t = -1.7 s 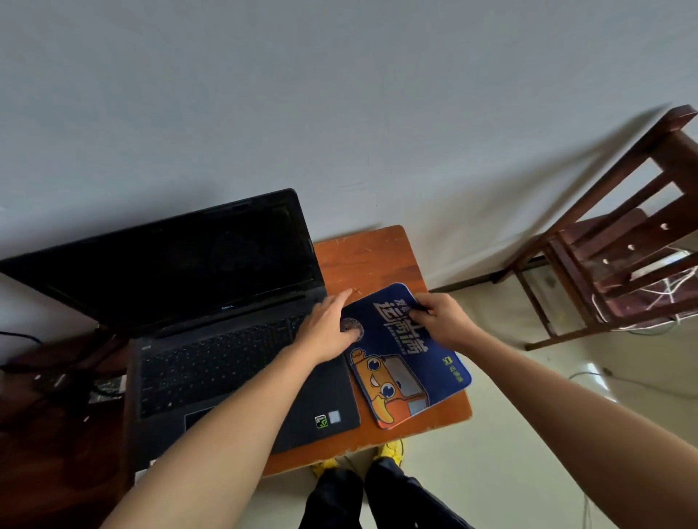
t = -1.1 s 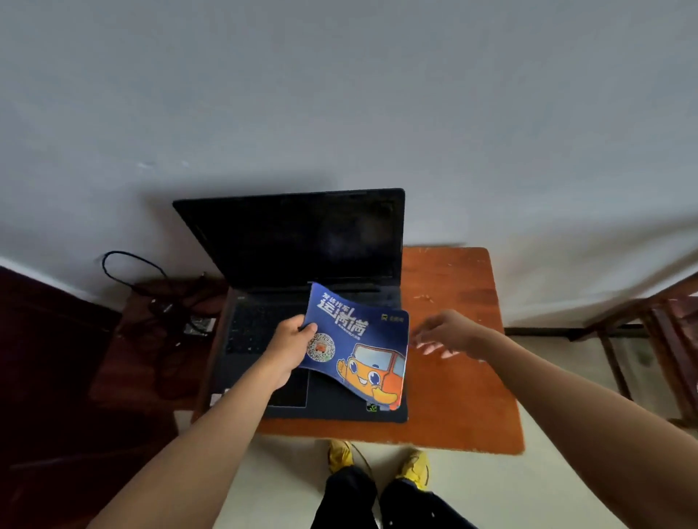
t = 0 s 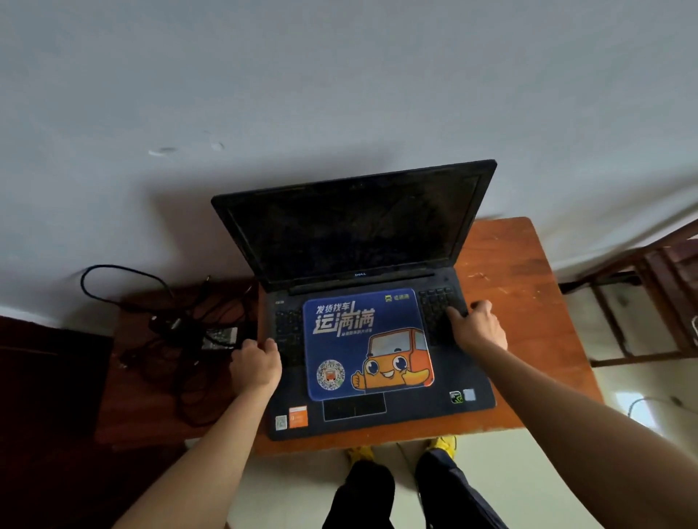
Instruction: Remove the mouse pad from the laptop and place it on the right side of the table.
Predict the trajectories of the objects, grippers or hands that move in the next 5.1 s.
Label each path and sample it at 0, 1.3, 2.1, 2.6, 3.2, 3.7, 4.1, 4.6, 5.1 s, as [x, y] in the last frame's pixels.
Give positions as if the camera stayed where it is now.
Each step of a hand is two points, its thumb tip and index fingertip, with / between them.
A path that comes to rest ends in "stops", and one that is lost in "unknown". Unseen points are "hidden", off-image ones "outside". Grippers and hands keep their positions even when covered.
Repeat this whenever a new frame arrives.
blue cartoon mouse pad: [366, 341] [587, 494] outside outside outside outside outside outside outside
black laptop: [362, 281] [667, 458] outside outside outside outside outside outside outside
left hand: [266, 339]/[254, 346] [529, 447]/[489, 409] outside outside outside outside outside outside outside
right hand: [451, 309]/[474, 314] outside outside outside outside outside outside outside outside

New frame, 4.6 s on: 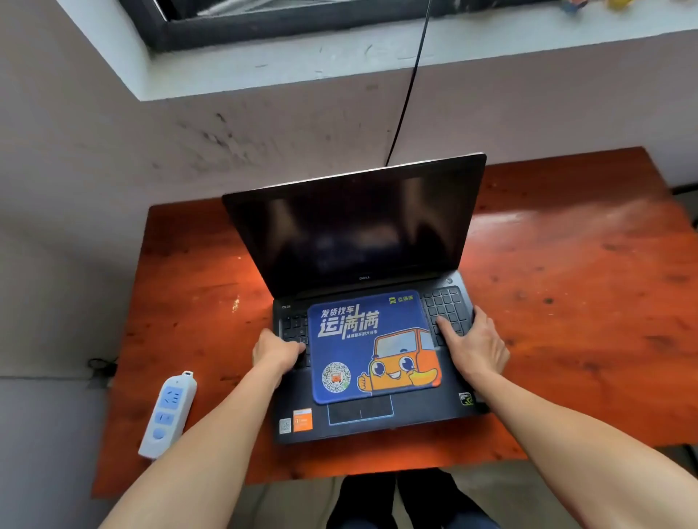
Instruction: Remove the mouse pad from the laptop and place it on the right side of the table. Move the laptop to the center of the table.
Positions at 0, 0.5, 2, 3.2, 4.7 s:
blue cartoon mouse pad: [373, 345] [369, 351] [569, 364] [561, 369] [566, 369]
black laptop: [366, 286] [366, 289] [388, 301] [354, 299] [366, 298]
left hand: [303, 345]/[280, 341] [298, 347]/[277, 345] [497, 374]/[489, 360] [267, 405]/[258, 393] [477, 392]/[454, 354]
right hand: [441, 316]/[475, 308] [447, 320]/[477, 331] [624, 364]/[624, 360] [459, 355]/[468, 353] [514, 329]/[529, 324]

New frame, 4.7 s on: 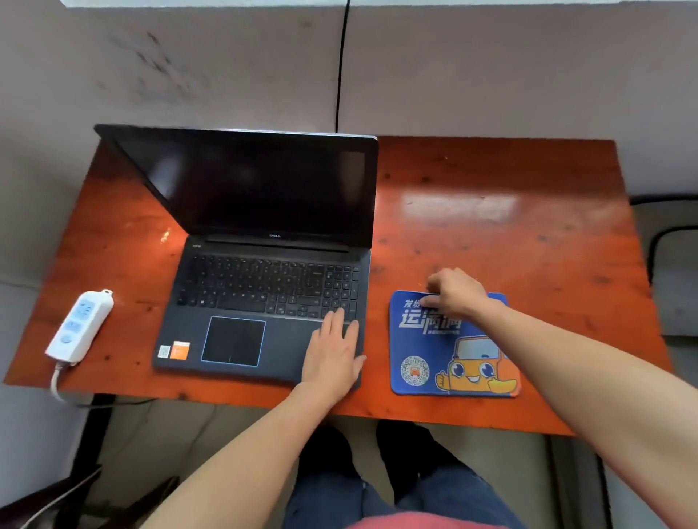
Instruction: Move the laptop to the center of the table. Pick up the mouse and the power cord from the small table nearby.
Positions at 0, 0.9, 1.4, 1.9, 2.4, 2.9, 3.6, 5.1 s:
blue cartoon mouse pad: [454, 344] [433, 339] [433, 339] [433, 339] [433, 339] hidden hidden hidden
black laptop: [275, 244] [275, 244] [259, 245] [251, 242] [249, 259] [249, 259] hidden hidden
left hand: [364, 351]/[353, 314] [294, 332]/[279, 296] [283, 345]/[252, 295] [272, 334]/[252, 297] [200, 346]/[195, 347] outside unknown
right hand: [419, 300]/[434, 298] [314, 209]/[316, 203] [261, 116]/[264, 118] [264, 109]/[270, 111] [168, 201]/[157, 187] outside unknown

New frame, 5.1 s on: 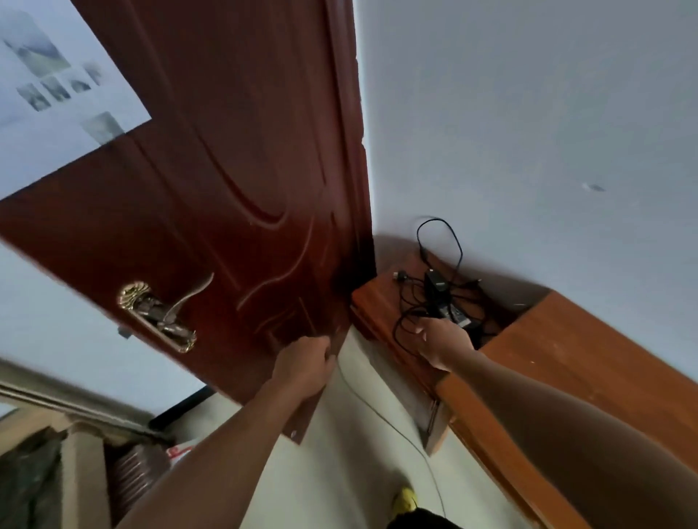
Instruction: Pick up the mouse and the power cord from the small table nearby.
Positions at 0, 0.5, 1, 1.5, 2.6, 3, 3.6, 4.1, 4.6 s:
left hand: [335, 352]/[328, 351] [385, 257]/[381, 258] [403, 266]/[404, 264] [435, 251]/[436, 253] [422, 172]/[403, 173] [405, 129]/[385, 136] [363, 140]/[356, 141] [431, 194]/[435, 198] [442, 173]/[423, 173]
right hand: [418, 333]/[412, 330] [461, 282]/[466, 276] [467, 292]/[471, 299] [480, 211]/[481, 212] [417, 267]/[430, 256] [423, 250]/[426, 262] [494, 222]/[488, 235] [457, 202]/[450, 210] [471, 245]/[476, 249]

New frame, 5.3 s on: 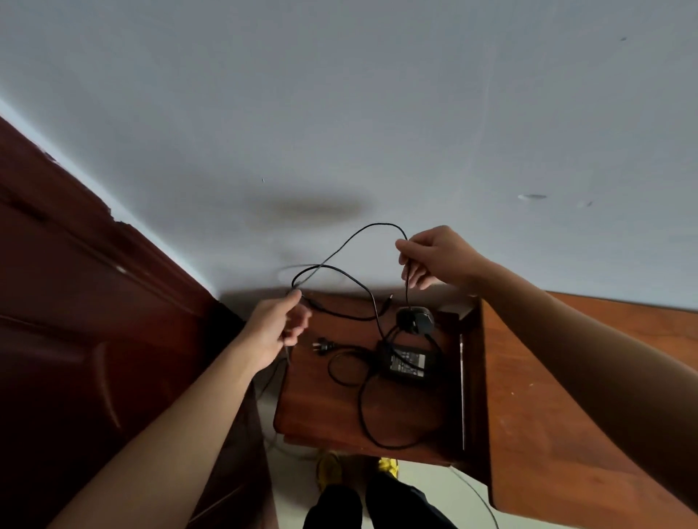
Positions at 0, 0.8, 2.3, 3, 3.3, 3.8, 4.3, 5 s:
black wired mouse: [414, 321] [316, 396] [289, 426] [264, 431] [251, 463] [225, 393] [454, 354] outside
black power adapter with cord: [408, 363] [408, 363] [408, 363] [402, 356] [401, 360] [401, 362] [691, 473] outside
left hand: [301, 294]/[304, 318] [345, 320]/[333, 358] [278, 363]/[291, 369] [264, 362]/[262, 377] [248, 386]/[247, 402] [234, 313]/[231, 338] [532, 261]/[526, 302] unknown
right hand: [396, 243]/[402, 265] [380, 273]/[381, 277] [352, 313]/[355, 314] [407, 379]/[398, 328] [394, 386]/[391, 340] [375, 355]/[395, 329] [663, 440]/[692, 417] outside

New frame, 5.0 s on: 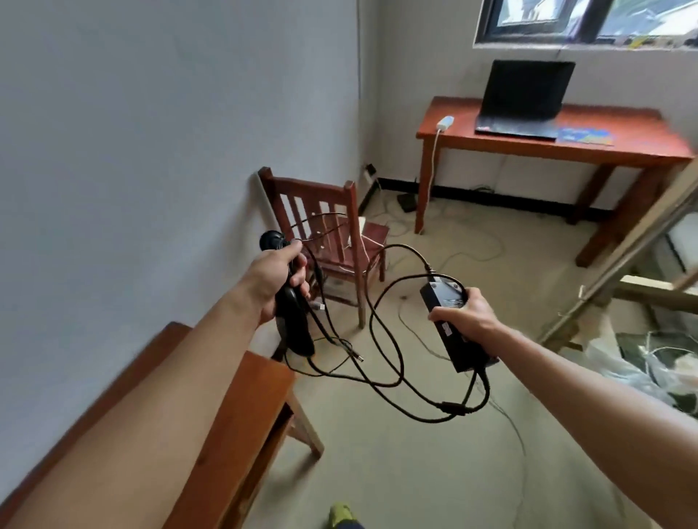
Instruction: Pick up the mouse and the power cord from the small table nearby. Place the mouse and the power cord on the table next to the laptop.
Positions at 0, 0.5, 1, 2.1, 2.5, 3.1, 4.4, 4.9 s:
black wired mouse: [294, 322] [413, 176] [485, 122] [607, 54] [625, 60] [601, 82] [588, 83] [568, 93]
black power adapter with cord: [458, 324] [525, 214] [569, 157] [667, 97] [676, 91] [645, 112] [653, 85] [650, 91]
left hand: [300, 244]/[304, 266] [425, 134]/[426, 144] [501, 89]/[501, 97] [630, 32]/[624, 34] [635, 40]/[633, 43] [602, 70]/[603, 71] [581, 68]/[587, 75] [563, 75]/[566, 83]
right hand: [428, 313]/[454, 296] [504, 202]/[530, 203] [554, 144]/[575, 148] [653, 89]/[674, 93] [662, 84]/[682, 88] [632, 111]/[647, 109] [621, 86]/[629, 87] [630, 89]/[636, 82]

